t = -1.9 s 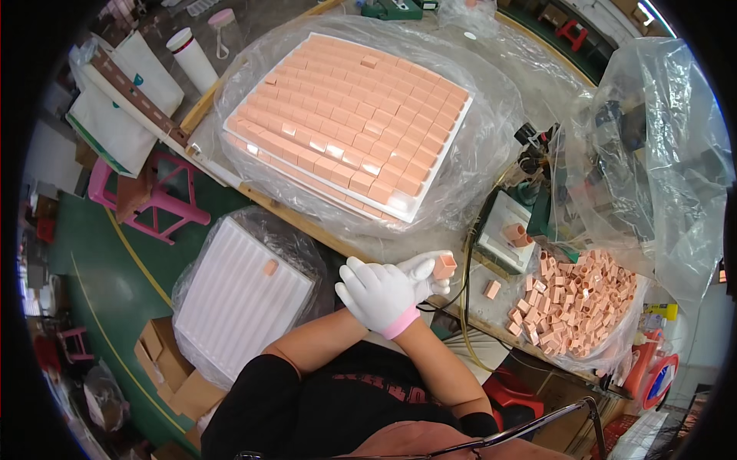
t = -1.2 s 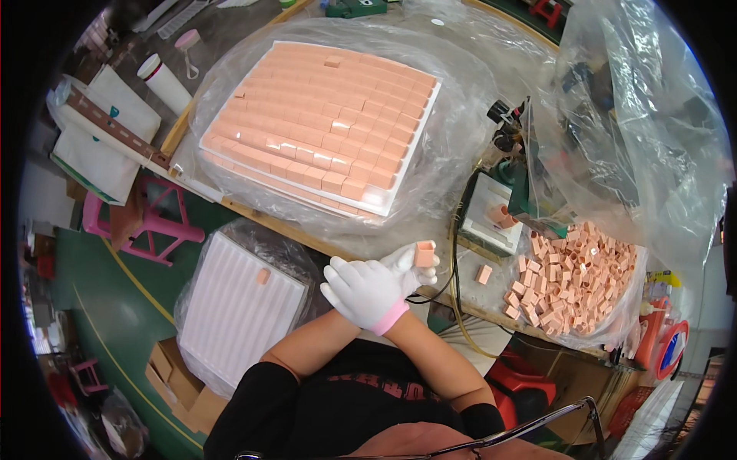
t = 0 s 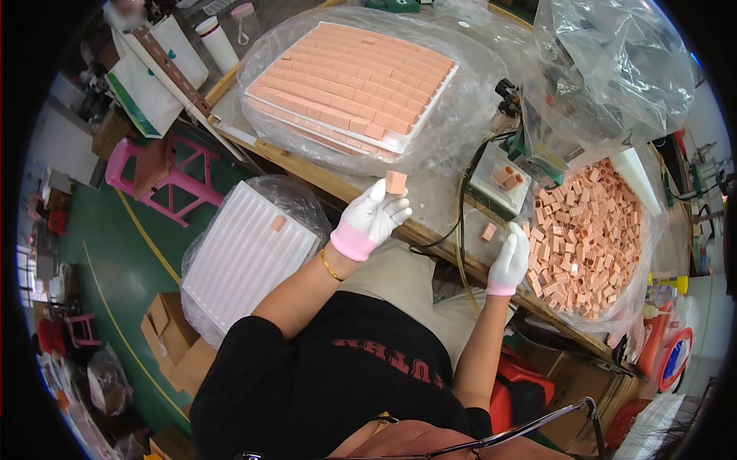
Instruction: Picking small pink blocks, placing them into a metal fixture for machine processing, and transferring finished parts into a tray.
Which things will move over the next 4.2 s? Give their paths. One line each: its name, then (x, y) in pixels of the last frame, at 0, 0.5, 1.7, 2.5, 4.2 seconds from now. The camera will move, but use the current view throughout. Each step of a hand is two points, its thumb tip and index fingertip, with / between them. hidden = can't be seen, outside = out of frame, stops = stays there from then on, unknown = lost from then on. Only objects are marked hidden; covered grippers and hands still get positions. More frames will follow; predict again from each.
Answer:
bunch of pink blocks: (396, 182) (392, 185) (396, 128) hidden hidden
left hand: (376, 185)/(393, 179) (373, 188)/(387, 177) (385, 138)/(391, 123) (387, 128)/(396, 121) (395, 118)/(404, 112)

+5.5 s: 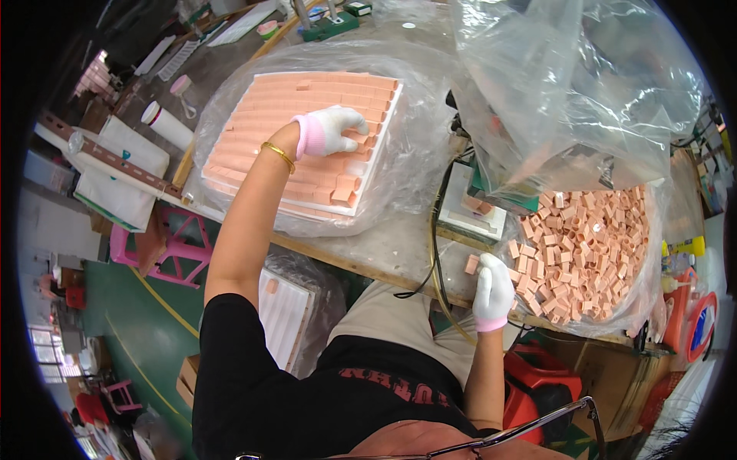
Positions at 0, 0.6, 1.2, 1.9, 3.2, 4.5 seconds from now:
bunch of pink blocks: hidden hidden hidden (318, 259) (365, 265) (374, 264)
left hand: (352, 144)/(360, 131) (339, 149)/(357, 132) (368, 158)/(379, 137) (318, 263)/(336, 238) (355, 276)/(372, 250) (360, 266)/(381, 245)
right hand: (485, 270)/(484, 258) (473, 269)/(475, 261) (489, 271)/(489, 263) (357, 217)/(368, 190) (377, 137)/(381, 124) (360, 196)/(366, 172)

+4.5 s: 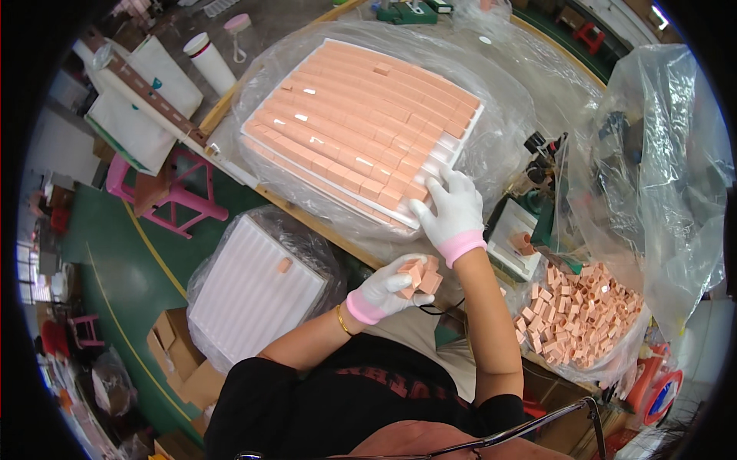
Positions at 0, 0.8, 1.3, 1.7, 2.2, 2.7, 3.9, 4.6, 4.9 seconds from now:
bunch of pink blocks: (419, 276) (412, 275) (246, 198) (220, 140) (205, 103) hidden (214, 108) stops
pink square block: hidden hidden hidden hidden hidden (459, 140) (445, 126) (450, 257) (456, 269)
left hand: (407, 276)/(426, 258) (397, 277)/(418, 257) (232, 208)/(247, 179) (212, 143)/(214, 133) (225, 101)/(206, 97) (214, 103)/(207, 107) (445, 127)/(452, 119) (450, 263)/(469, 253) (453, 275)/(474, 270)
right hand: (419, 204)/(431, 182) (441, 203)/(447, 179) (453, 239)/(460, 219) (424, 284)/(426, 269) (426, 288)/(426, 274) (419, 285)/(422, 271) (409, 287)/(412, 274) (471, 300)/(479, 288) (500, 298)/(513, 287)

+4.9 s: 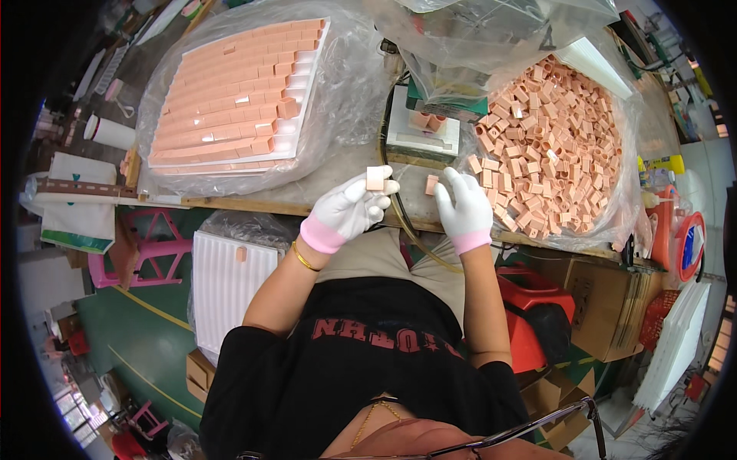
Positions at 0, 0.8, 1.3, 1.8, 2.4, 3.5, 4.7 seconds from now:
pink square block: (375, 178) (379, 182) (397, 190) (406, 193) (462, 141) (443, 130) (301, 234)
pink tube insert: (432, 184) (430, 180) (428, 184) (419, 180) (465, 138) (443, 125) hidden
pair of assembled pink blocks: (426, 121) (426, 121) (426, 121) (426, 121) (426, 121) (418, 124) (306, 217)
left hand: (359, 183)/(389, 171) (361, 184)/(393, 175) (382, 193)/(393, 177) (394, 198)/(400, 184) (413, 147)/(402, 119) (428, 135)/(425, 102) (317, 235)/(322, 212)
right hand: (439, 188)/(449, 171) (428, 191)/(436, 165) (432, 191)/(435, 165) (425, 187)/(424, 166) (454, 148)/(466, 137) (434, 139)/(434, 120) (485, 197)/(480, 181)

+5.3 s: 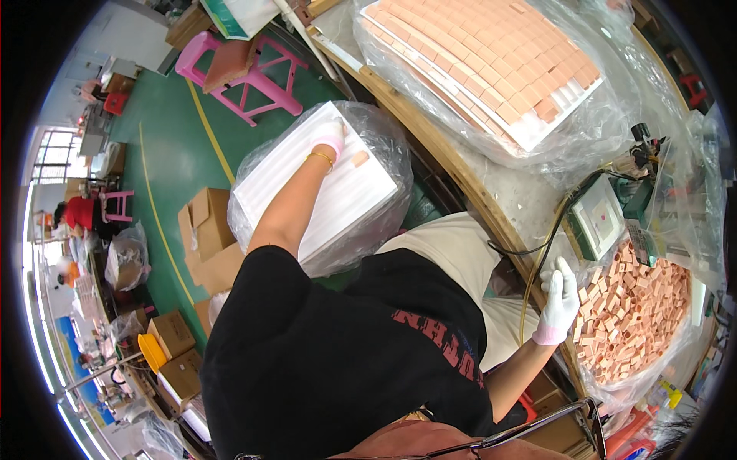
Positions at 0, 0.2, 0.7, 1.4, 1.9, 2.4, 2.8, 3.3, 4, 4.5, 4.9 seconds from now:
pink square block: (377, 154) (358, 145) stops
pair of assembled pink blocks: (404, 161) (387, 153) (350, 138) stops
pink square block: (546, 110) (546, 110) (546, 110) (546, 110) (549, 111) (566, 101) (510, 37) outside hidden hidden hidden
pink square block: hidden hidden hidden hidden hidden hidden (510, 115) (510, 115) (510, 115) (515, 110) (554, 150)
left hand: (340, 128)/(338, 129) (348, 127)/(353, 129) (338, 142)/(335, 136) (484, 114)/(497, 102) (537, 105)/(546, 90) (544, 92)/(561, 97) (474, 33)/(497, 34) outside (421, 4)/outside (496, 111)/(517, 99) (543, 142)/(562, 151)
right hand: (554, 273)/(560, 258) (556, 274)/(560, 261) (555, 279)/(560, 266) (580, 291)/(587, 283) (573, 293)/(582, 283) (561, 279)/(570, 269) (551, 272)/(558, 262) (548, 281)/(554, 272) (544, 276)/(554, 268) stops

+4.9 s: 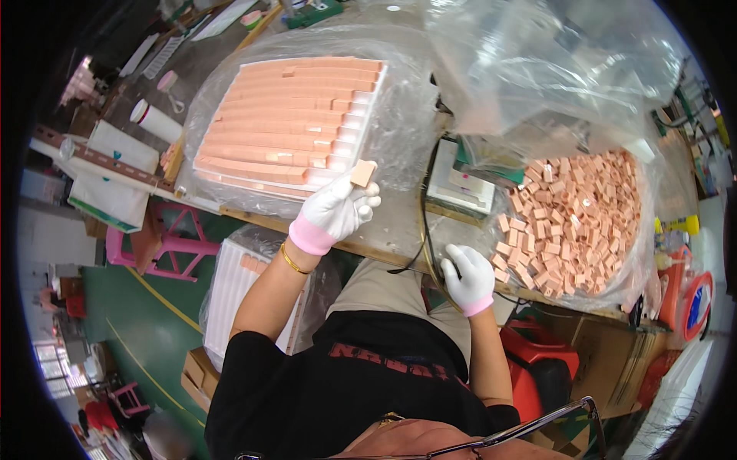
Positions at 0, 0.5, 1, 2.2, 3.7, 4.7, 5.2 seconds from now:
pink square block: (363, 174) (429, 199) (447, 221) (460, 175) stops
pink square block: hidden hidden hidden hidden (323, 158) (451, 223) (473, 177)
pink tube insert: hidden hidden hidden hidden (573, 230) (459, 215) hidden
left hand: (345, 180)/(372, 167) (408, 199)/(430, 191) (436, 223)/(443, 205) (446, 239)/(449, 215) (318, 164)/(326, 147) (444, 216)/(451, 204) (350, 153)/(353, 132)
right hand: (448, 261)/(452, 249) (510, 231)/(515, 221) (510, 225)/(517, 208) (465, 180)/(482, 166) (563, 229)/(572, 219) (467, 217)/(465, 208) (471, 186)/(486, 174)

